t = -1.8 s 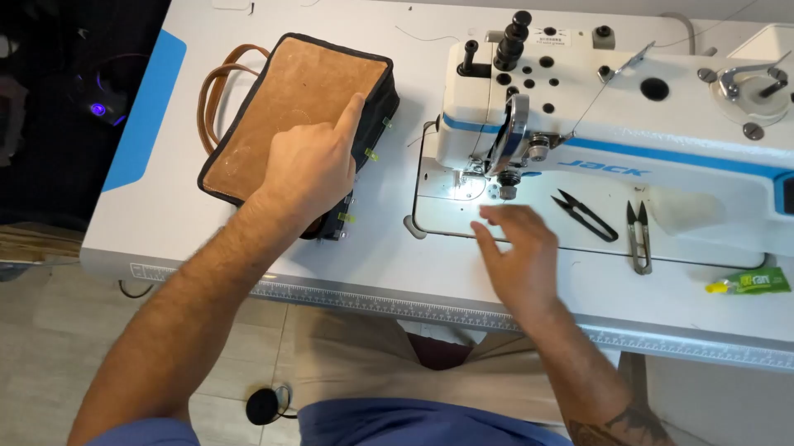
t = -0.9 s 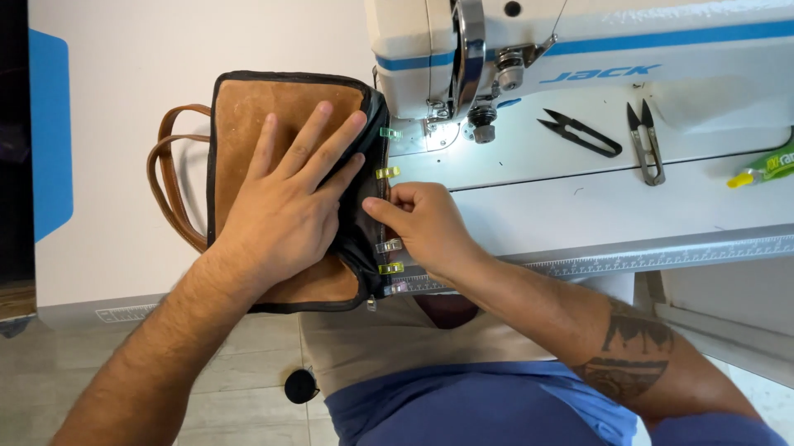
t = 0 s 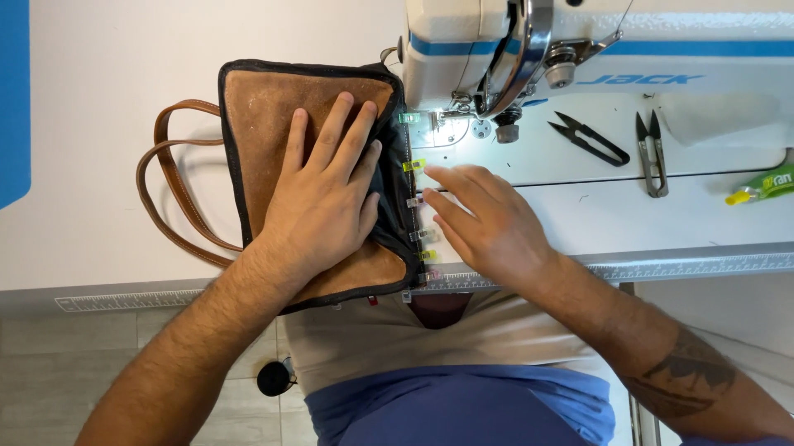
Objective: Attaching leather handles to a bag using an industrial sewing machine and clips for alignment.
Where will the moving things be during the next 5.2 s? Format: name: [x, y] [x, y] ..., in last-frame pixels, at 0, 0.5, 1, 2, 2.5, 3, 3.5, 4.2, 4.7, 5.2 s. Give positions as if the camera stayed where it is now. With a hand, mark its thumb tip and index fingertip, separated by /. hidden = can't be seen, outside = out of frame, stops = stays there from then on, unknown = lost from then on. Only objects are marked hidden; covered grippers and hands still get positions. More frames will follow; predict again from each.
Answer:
brown leather bag with handles: [318, 183] [321, 172] [335, 162] [339, 145] [347, 138] [348, 141] [343, 136] [345, 133] [347, 130] [351, 130]
yellow sewing clip: [414, 165] hidden hidden hidden hidden hidden [435, 110] [442, 108] hidden hidden
left hand: [377, 194]/[377, 143] [381, 180]/[389, 127] [395, 166]/[399, 109] [406, 159]/[423, 109] [399, 146]/[397, 123] [406, 183]/[412, 151] [415, 199]/[422, 152] [417, 198]/[425, 154] stops
right hand: [433, 207]/[428, 192] [427, 195]/[407, 187] [457, 178]/[425, 165] [461, 180]/[426, 158] [468, 166]/[433, 153] [475, 178]/[433, 154] [459, 177]/[451, 150] [467, 176]/[448, 142] [477, 183]/[501, 150] [471, 176]/[530, 175]

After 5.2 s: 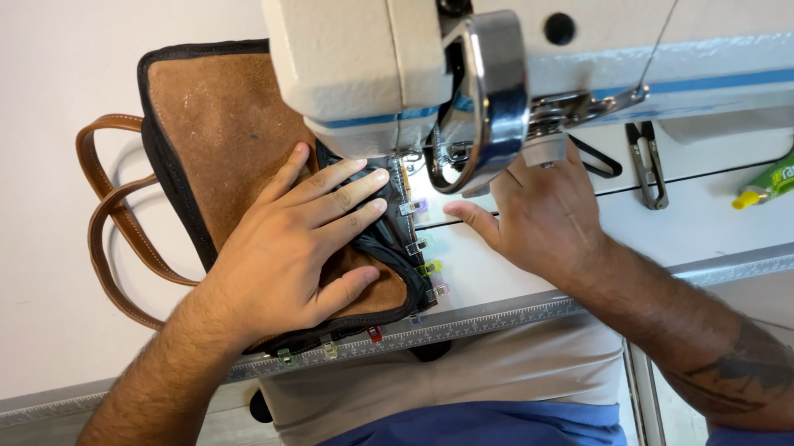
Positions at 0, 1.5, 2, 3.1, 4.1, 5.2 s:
brown leather bag with handles: [275, 192] [269, 179] [268, 174] [272, 187] stops
left hand: [377, 272]/[385, 206] [367, 255]/[375, 190] [369, 249]/[376, 182] [363, 309]/[388, 219] [401, 313]/[394, 251] [404, 311]/[393, 251]
right hand: [443, 209]/[513, 200] [422, 231]/[402, 185] [422, 228]/[398, 190] [426, 229]/[414, 196] [464, 201]/[455, 195] [451, 237]/[422, 216]

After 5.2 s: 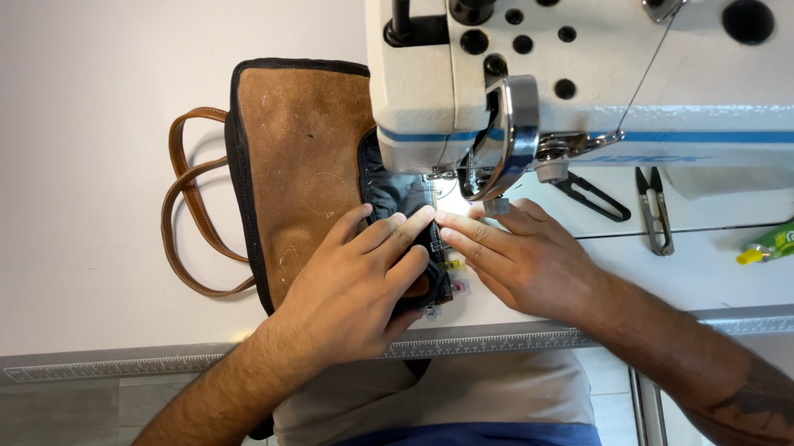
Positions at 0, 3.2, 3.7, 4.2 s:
left hand: [418, 315]/[416, 260] [403, 313]/[404, 260] [402, 315]/[404, 262] [399, 319]/[410, 269]
right hand: [467, 255]/[444, 233] [774, 291]/[744, 277] [792, 255]/[760, 244] [470, 282]/[465, 235]

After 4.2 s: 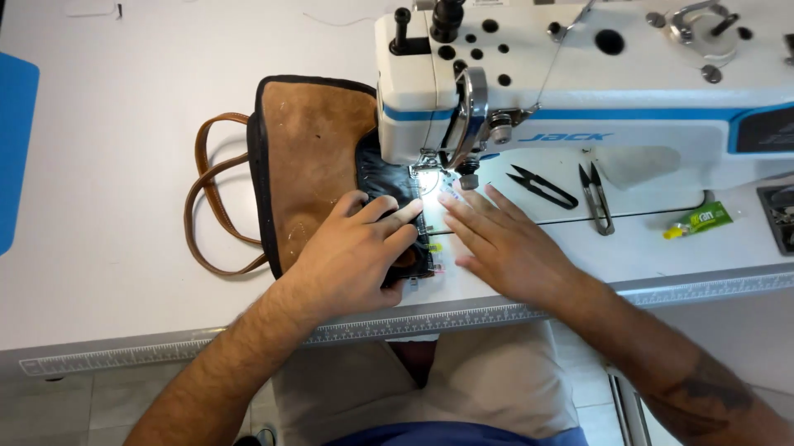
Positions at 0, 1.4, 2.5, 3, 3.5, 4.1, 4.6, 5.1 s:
brown leather bag with handles: [333, 183] [332, 166] [333, 157] stops
left hand: [398, 282]/[407, 238] [403, 271]/[409, 225] [402, 264]/[407, 220] [404, 258]/[407, 217] [409, 252]/[411, 214] [409, 255]/[406, 219] [405, 256]/[404, 218] [400, 259]/[405, 217]
right hand: [456, 258]/[449, 217] [464, 215]/[467, 191] [464, 214]/[467, 190] [452, 228]/[440, 215] [460, 224]/[435, 205] [466, 228]/[479, 221] [451, 227]/[429, 211] [452, 229]/[428, 211]

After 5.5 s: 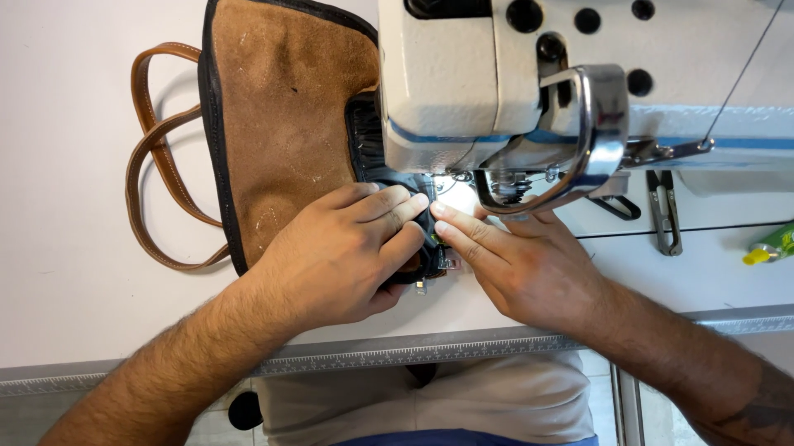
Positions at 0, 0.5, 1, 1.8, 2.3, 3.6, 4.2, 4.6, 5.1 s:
brown leather bag with handles: [304, 139] [305, 132] [306, 120] [306, 108] [304, 109] stops
left hand: [397, 285]/[407, 234] [396, 275]/[406, 226] [396, 269]/[399, 223] [394, 255]/[390, 212] [377, 227]/[405, 207] [404, 220]/[420, 212] [411, 225]/[418, 219] [407, 229]/[418, 220] [400, 225]/[411, 221]
right hand: [473, 245]/[439, 224] [473, 239]/[439, 220] [474, 238]/[435, 213] [471, 229]/[432, 205] [469, 220]/[428, 194] [461, 228]/[446, 217] [459, 251]/[444, 234] [459, 252]/[441, 227] [460, 243]/[436, 223]

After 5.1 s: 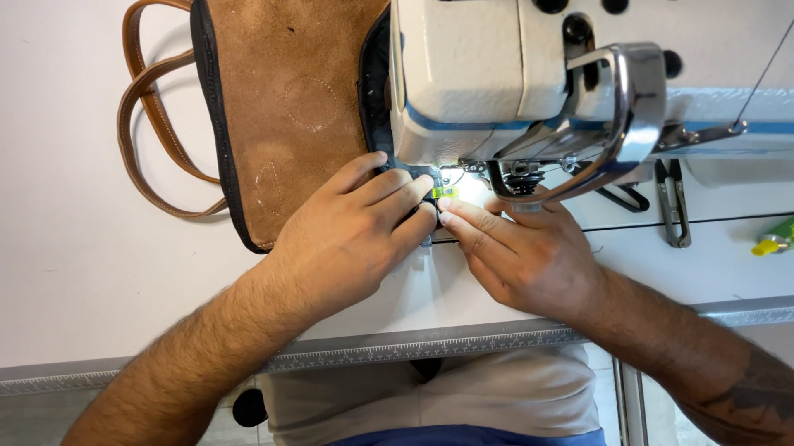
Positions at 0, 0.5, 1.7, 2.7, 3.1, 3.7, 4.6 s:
brown leather bag with handles: [304, 105] [301, 105] [302, 99] [297, 102] [283, 118] [286, 153] [287, 148]
yellow sewing clip: [444, 193] [444, 193] [444, 193] [456, 173] hidden hidden hidden
left hand: [407, 218]/[418, 213] [403, 214]/[421, 204] [393, 198]/[411, 198] [396, 203]/[425, 196] [392, 196]/[425, 198] [387, 214]/[400, 209] [389, 213]/[394, 218]
right hand: [468, 235]/[444, 215] [463, 241]/[448, 216] [461, 235]/[445, 207] [485, 223]/[464, 201] [477, 222]/[489, 225] [498, 230]/[518, 185] [482, 248]/[484, 217]

